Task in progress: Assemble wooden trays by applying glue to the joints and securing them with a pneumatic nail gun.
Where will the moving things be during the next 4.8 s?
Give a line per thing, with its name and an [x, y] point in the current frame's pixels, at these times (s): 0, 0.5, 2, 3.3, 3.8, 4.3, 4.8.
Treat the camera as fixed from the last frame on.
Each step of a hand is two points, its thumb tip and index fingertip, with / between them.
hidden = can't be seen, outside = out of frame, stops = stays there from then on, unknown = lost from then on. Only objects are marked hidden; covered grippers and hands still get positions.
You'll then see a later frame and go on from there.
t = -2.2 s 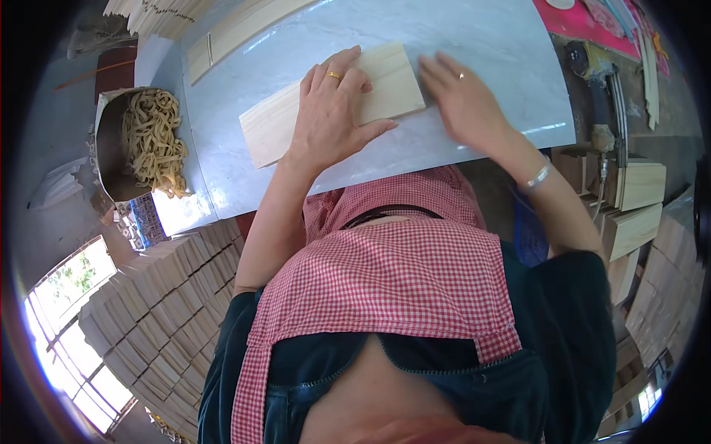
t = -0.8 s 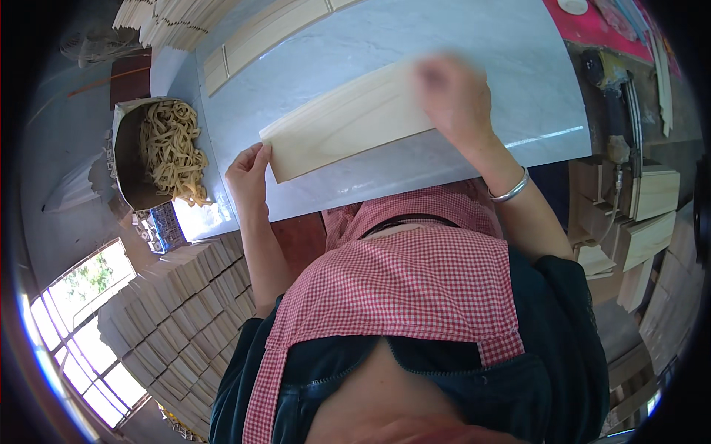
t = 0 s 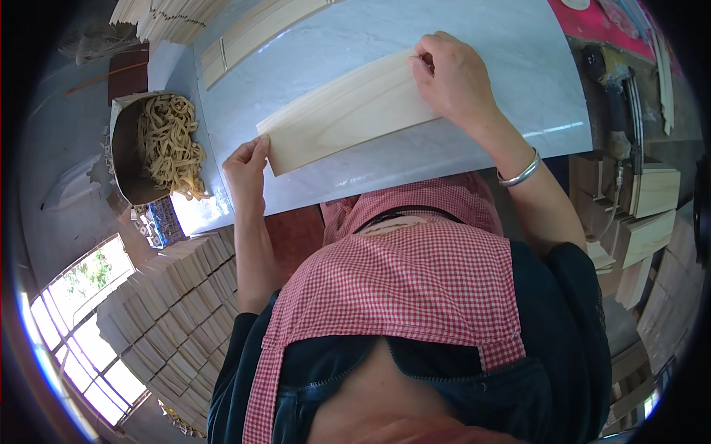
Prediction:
yellow pneumatic nail gun: [615, 98] [615, 98] [615, 98] [622, 87] [515, 149] [495, 147] [482, 119]
left hand: [268, 145]/[264, 142] [400, 125]/[385, 87] [408, 123]/[387, 105] [426, 110]/[409, 83] [429, 111]/[410, 79] [433, 110]/[415, 80] [434, 108]/[417, 77]
right hand: [419, 59]/[424, 62] [445, 118]/[444, 112] [426, 67]/[422, 60] [620, 94]/[632, 92] [518, 177]/[526, 171] [498, 174]/[508, 168] [490, 146]/[502, 152]

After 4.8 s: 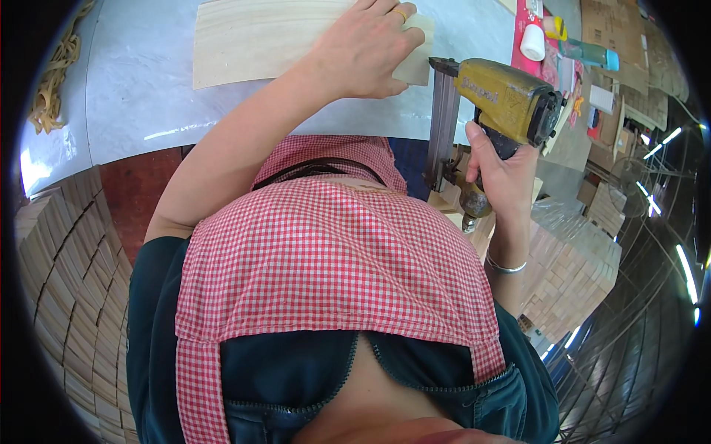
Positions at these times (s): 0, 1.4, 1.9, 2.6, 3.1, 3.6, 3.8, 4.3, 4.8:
wooden tray with base panel: [311, 41] [312, 46] [313, 39] [358, 26] [359, 28] [353, 21] [349, 17] [344, 20] [335, 21]
yellow pneumatic nail gun: [494, 113] [503, 58] [510, 84] [489, 97] [482, 86] [414, 92] [388, 90] [386, 91] [391, 97]
left hand: [410, 74]/[411, 42] [395, 73]/[404, 36] [273, 67]/outside [325, 63]/[313, 10] [317, 68]/[307, 10] [289, 78]/[295, 9] [291, 81]/[302, 12] [294, 82]/[302, 8] [300, 75]/outside
right hand: [470, 129]/[472, 136] [482, 78]/[484, 88] [489, 100]/[491, 111] [469, 119]/[471, 123] [471, 113]/[477, 109] [411, 127]/[424, 118] [385, 132]/[399, 111] [380, 138]/[399, 107] [380, 137]/[403, 121]

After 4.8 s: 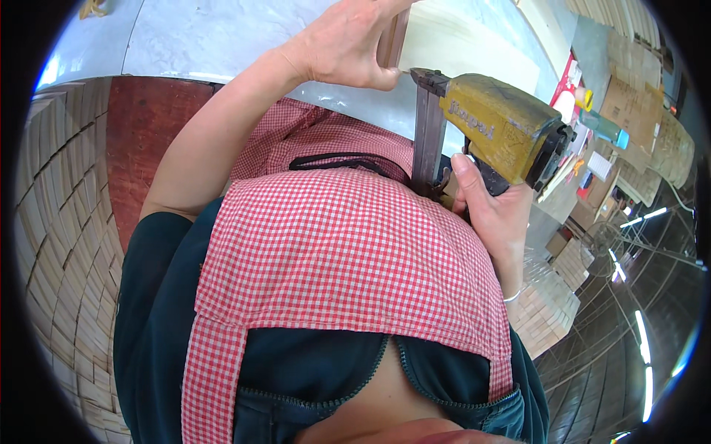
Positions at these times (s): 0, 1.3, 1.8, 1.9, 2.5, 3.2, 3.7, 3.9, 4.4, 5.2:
wooden tray with base panel: [447, 42] [435, 45] [435, 45] [439, 45] [447, 55] [449, 58] [463, 37] outside outside hidden
yellow pneumatic nail gun: [487, 133] [515, 9] outside outside [582, 83] [596, 78] [553, 159] [537, 169] hidden hidden
left hand: [395, 73]/outside [417, 53]/outside [406, 53]/outside [409, 52]/outside [455, 79]/[476, 49] [456, 78]/[477, 48] [419, 65]/[422, 3] [252, 5]/[271, 3] [231, 64]/[231, 48] unknown
right hand: [458, 159]/[472, 150] [499, 76]/[507, 71] [508, 60]/[512, 59] [513, 60]/[518, 57] [545, 103]/[544, 109] [549, 96]/[549, 104] [529, 165]/[544, 158] [522, 172]/[538, 169] [529, 122]/[540, 118] [450, 59]/[453, 61]

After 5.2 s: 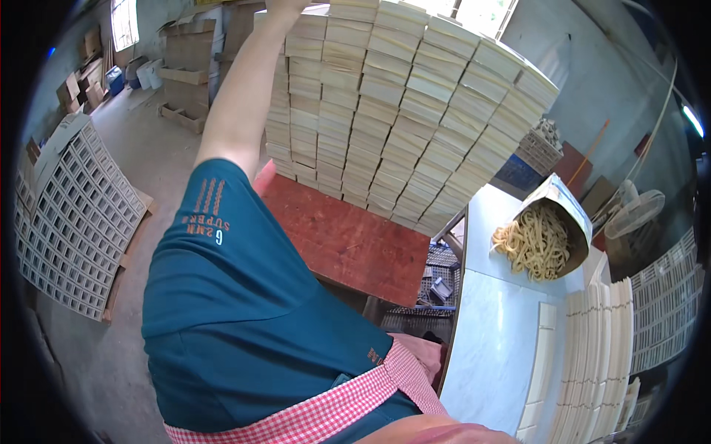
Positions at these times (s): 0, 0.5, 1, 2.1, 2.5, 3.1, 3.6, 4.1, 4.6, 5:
grooved folding wooden frame strip: [540, 372] [540, 372] [540, 372] [519, 405] [518, 408] [490, 394] [488, 396] [491, 395] [497, 393] [495, 391]
left hand: outside outside [322, 3]/outside [541, 314]/[550, 322] [510, 339]/[517, 345] [501, 348]/[507, 350] [501, 354]/[503, 353] [474, 359]/[508, 350] [470, 366]/[504, 354] [467, 369]/[506, 356]
right hand: [464, 439]/[462, 443] [464, 441]/outside outside outside outside [477, 410]/[483, 411] [478, 405]/[485, 408] [477, 405]/[485, 404] [473, 375]/[483, 362] [536, 304]/[538, 304]

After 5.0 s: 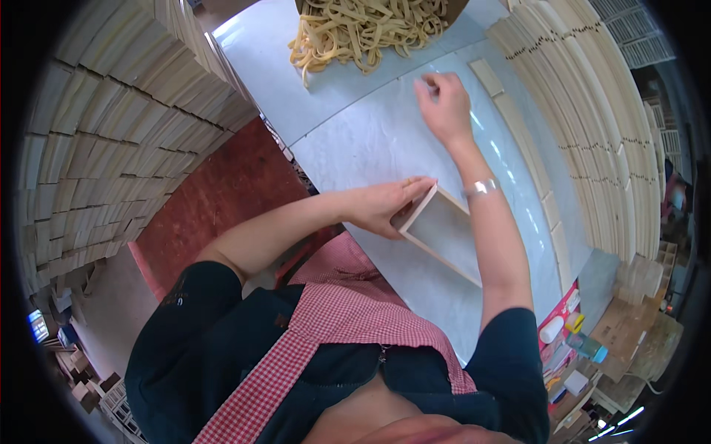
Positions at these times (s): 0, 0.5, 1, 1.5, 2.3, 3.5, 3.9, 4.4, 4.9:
grooved folding wooden frame strip: [455, 235] [452, 238] [458, 233] [461, 237] [456, 231] [446, 232] [454, 239] [454, 243] [467, 255]
tan rubber band: hidden [425, 98] [442, 168] [444, 185] hidden hidden hidden hidden hidden
left hand: [399, 234]/[435, 183] [397, 233]/[432, 185] [396, 226]/[430, 172] [398, 218]/[431, 170] [387, 218]/[422, 172] [374, 202]/[376, 197] [380, 208]/[384, 196] [389, 216]/[390, 204] [420, 201]/[420, 191]
right hand: [420, 85]/[425, 81] [447, 116]/[453, 124] [453, 174]/[453, 175] [423, 217]/[430, 220] [505, 283]/[518, 262] [490, 280]/[491, 276] [494, 290]/[492, 289] [496, 290]/[492, 291] [542, 302]/[551, 303]

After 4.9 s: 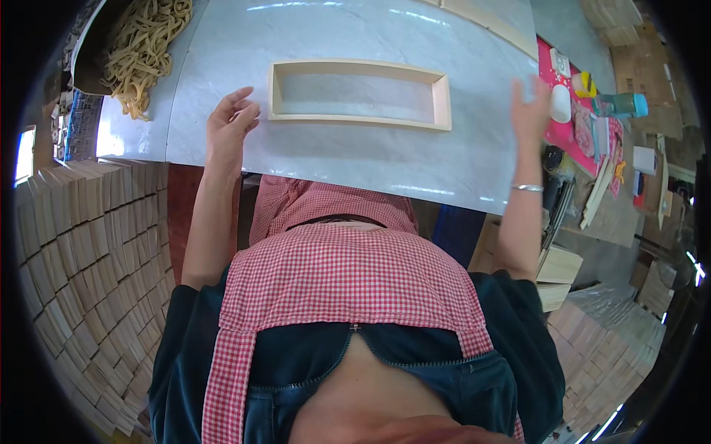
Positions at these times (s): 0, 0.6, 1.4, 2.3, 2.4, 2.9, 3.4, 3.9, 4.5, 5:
white glue bottle with red nozzle: [560, 103] [601, 98] [337, 111] [336, 107] [331, 109] [333, 98] [319, 102] [315, 71] [372, 65] [458, 88]
left hand: [254, 97]/[258, 91] [237, 136]/[243, 130] [286, 121]/[277, 105] [287, 123]/[279, 111] [287, 123]/[279, 111] [286, 124]/[280, 113] [287, 124]/[279, 112] [287, 126]/[280, 114] stops
right hand: [514, 80]/[528, 77] [594, 94]/[602, 108] [344, 117]/[368, 74] [340, 117]/[363, 70] [338, 119]/[359, 71] [338, 106]/[362, 59] [328, 110]/[344, 65] [322, 76]/[342, 38] [374, 68]/[402, 39] [453, 88]/[484, 71]

